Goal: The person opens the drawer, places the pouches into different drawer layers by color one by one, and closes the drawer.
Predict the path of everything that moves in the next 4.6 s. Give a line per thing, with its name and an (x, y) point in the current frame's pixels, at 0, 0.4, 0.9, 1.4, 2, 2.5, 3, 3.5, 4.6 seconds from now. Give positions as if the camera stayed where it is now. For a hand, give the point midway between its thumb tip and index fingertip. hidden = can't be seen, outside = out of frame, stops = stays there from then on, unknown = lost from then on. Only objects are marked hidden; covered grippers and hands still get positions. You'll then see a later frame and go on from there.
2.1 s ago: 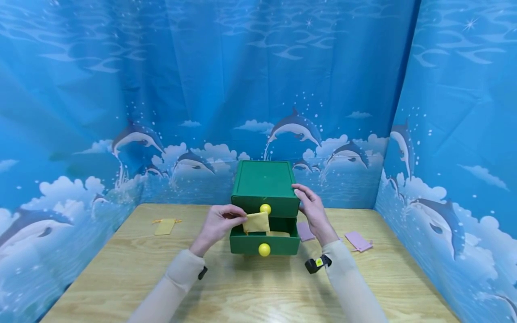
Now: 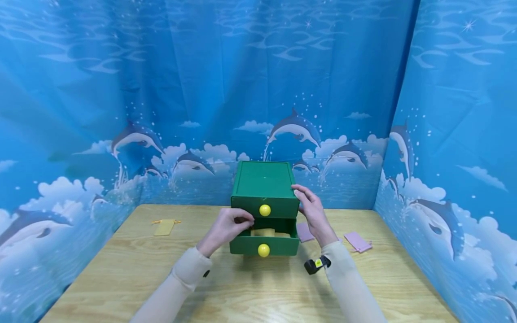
left hand: (253, 223) (244, 215) (227, 210) (212, 209) (195, 208) (185, 210) (179, 219) (166, 223) (165, 232)

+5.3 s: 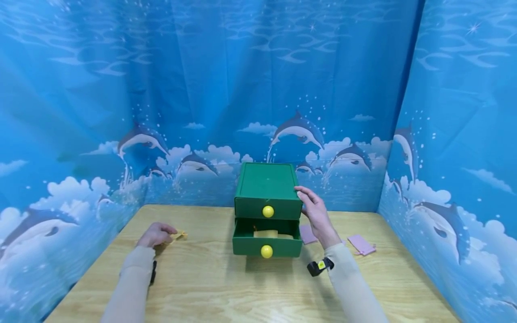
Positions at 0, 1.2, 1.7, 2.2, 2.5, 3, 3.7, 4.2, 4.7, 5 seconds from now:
yellow drawstring pouch: (175, 235) (195, 223) (203, 221) (210, 219) (215, 219) (220, 215) (235, 218) (246, 221) (254, 224) (255, 228)
left hand: (172, 236) (194, 222) (201, 219) (209, 218) (214, 217) (219, 214) (234, 217) (243, 221) (249, 225) (249, 230)

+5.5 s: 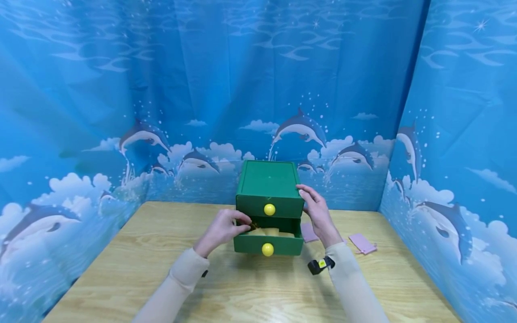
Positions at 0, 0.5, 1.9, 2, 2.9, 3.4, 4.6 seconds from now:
green drawer with yellow knob: (268, 242) (268, 242) (268, 242) (268, 243) (269, 236) (269, 229) (269, 226)
left hand: (250, 227) (252, 222) (268, 247) (269, 249) (272, 243) (271, 235) (271, 231)

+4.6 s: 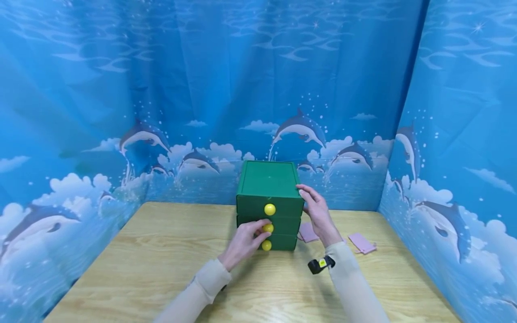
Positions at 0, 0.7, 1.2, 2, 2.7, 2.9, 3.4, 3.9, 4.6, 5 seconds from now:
green drawer with yellow knob: (269, 242) (269, 242) (269, 242) (269, 242) (267, 242) (267, 242) (267, 245) (266, 249) (266, 257) (267, 258)
left hand: (271, 231) (260, 223) (246, 209) (239, 191) (241, 186) stops
right hand: (298, 188) (303, 198) (300, 216) (277, 240) (265, 247) (264, 246) (263, 250) (263, 256) (262, 268) (263, 269)

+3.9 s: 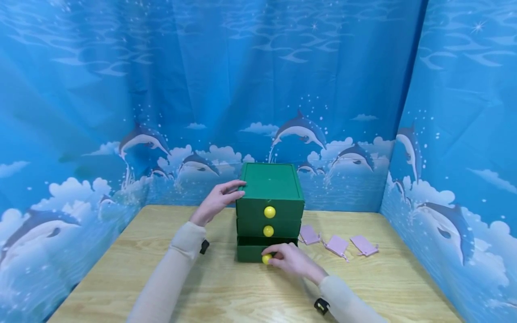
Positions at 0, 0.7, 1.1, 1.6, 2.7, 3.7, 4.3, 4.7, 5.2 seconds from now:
green drawer with yellow knob: (267, 252) (267, 260) (268, 262) (268, 263) stops
right hand: (264, 259) (263, 271) (264, 272) (264, 274) (264, 276) (277, 260) (297, 244) (308, 238) (321, 240)

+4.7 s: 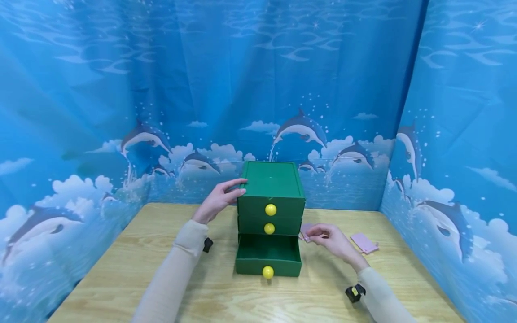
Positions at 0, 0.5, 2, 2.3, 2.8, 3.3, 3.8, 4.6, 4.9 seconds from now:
pink drawstring pouch: (364, 243) (364, 243) (364, 243) (362, 243) (362, 244) (362, 244) (360, 243) (341, 231) (330, 231)
right hand: (309, 236) (322, 238) (363, 240) (367, 245) (365, 248) (365, 249) (364, 245) (344, 230) (335, 230)

